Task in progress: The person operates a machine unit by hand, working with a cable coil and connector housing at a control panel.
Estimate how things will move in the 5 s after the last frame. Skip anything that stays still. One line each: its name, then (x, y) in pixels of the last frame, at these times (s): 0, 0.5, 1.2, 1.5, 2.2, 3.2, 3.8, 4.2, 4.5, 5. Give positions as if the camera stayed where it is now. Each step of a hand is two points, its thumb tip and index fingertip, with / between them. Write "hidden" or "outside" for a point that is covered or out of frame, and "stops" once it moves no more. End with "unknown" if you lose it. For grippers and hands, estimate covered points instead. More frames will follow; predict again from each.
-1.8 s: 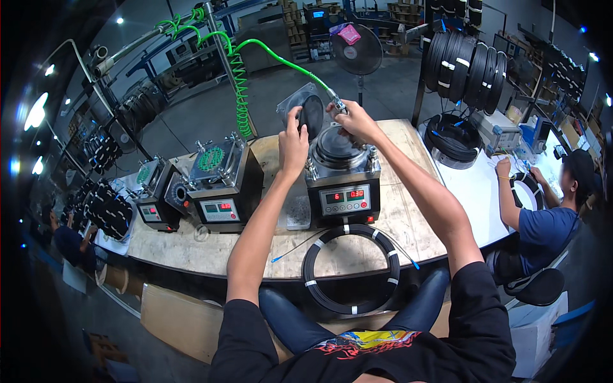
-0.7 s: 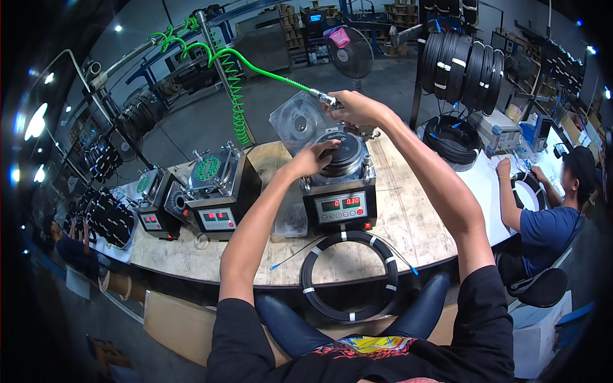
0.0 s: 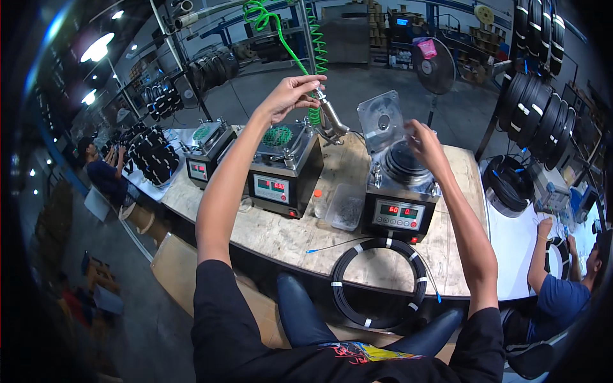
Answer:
metal spray gun on green hose: (331, 117) (328, 112) (294, 117) (293, 119) hidden hidden hidden hidden hidden hidden
clear bottle with orange cap: (319, 204) (319, 204) (319, 204) (319, 204) (316, 203) (433, 141) (407, 146) (416, 129) (420, 146) (419, 137)
left hand: (317, 83)/(325, 80) (321, 88)/(326, 92) (296, 101)/(298, 105) (290, 100)/(290, 103) (322, 201)/(316, 189) (388, 129)/(379, 121) (378, 151)/(373, 131) (379, 153)/(377, 133) (376, 153)/(374, 131) (375, 149)/(366, 128)
right hand: (406, 137)/(406, 126) (433, 157)/(430, 142) (437, 154)/(431, 144) (433, 154)/(427, 142) (431, 153)/(424, 140) (437, 154)/(439, 135) (409, 148)/(408, 145) (415, 132)/(415, 132) (419, 150)/(421, 150) (425, 148)/(425, 129)

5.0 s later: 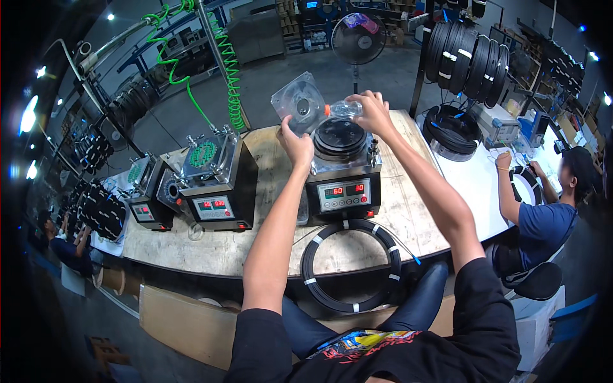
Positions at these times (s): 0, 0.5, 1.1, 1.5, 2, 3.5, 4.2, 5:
clear bottle with orange cap: (345, 110) (345, 111) (252, 166) (266, 209) stops
square metal polishing fixture with blue ring: (301, 105) (301, 105) (301, 105) (301, 105) (302, 106) (336, 126) (338, 129) (336, 131)
left hand: (304, 135)/(290, 117) (334, 118)/(318, 103) (262, 160)/(246, 159) (277, 205)/(261, 201) (293, 131)/(284, 123) (314, 135)/(305, 124) (316, 138)/(310, 134) (330, 128)/(318, 108)
right hand: (356, 120)/(351, 101) (339, 123)/(342, 100) (352, 105)/(355, 90) (357, 107)/(358, 92) (358, 107)/(358, 96) (358, 123)/(360, 112) (363, 127)/(365, 119) (355, 119)/(357, 110)

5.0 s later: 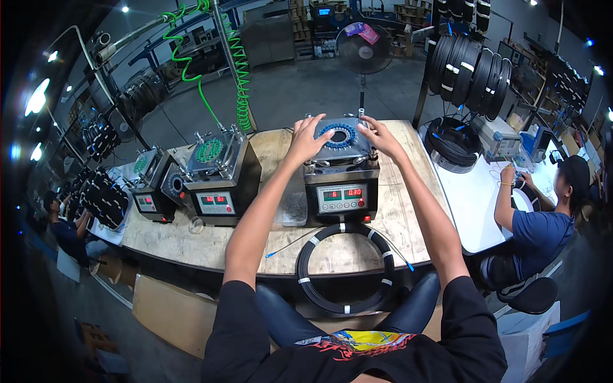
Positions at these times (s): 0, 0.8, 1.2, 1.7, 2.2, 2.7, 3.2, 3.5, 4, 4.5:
left hand: (332, 134)/(322, 114) (316, 128)/(313, 115) (288, 235)/(288, 226) (281, 253)/(278, 249) (329, 229)/(329, 220) (348, 230)/(349, 222) (350, 233)/(347, 216) (347, 235)/(344, 217) (293, 217)/(295, 210) (295, 212)/(295, 206)
right hand: (357, 127)/(360, 119) (359, 116)/(358, 108) (396, 223)/(394, 215) (411, 258)/(416, 255) (372, 228)/(370, 219) (356, 231)/(350, 228) (356, 231)/(351, 230) (355, 235)/(350, 235) (356, 230)/(351, 231) (363, 230)/(359, 228)

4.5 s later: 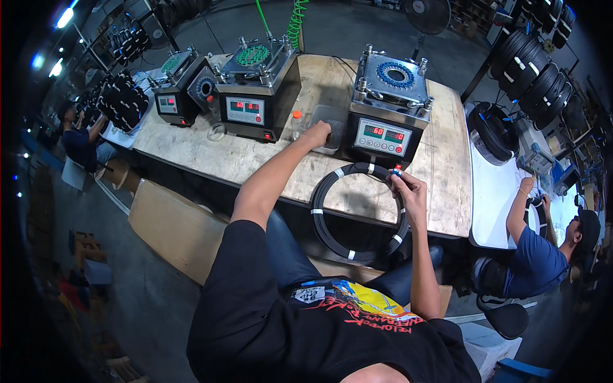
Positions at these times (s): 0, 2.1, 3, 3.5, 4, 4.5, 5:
left hand: (322, 140)/(325, 135) (374, 169)/(379, 162) (325, 143)/(330, 140) (327, 138)/(330, 134) (345, 145)/(344, 143) (385, 171)/(388, 166) (381, 174)/(382, 169)
right hand: (394, 176)/(389, 173) (379, 177)/(375, 174) (386, 178)/(382, 179) (392, 180)/(388, 182) (383, 179)/(379, 179) stops

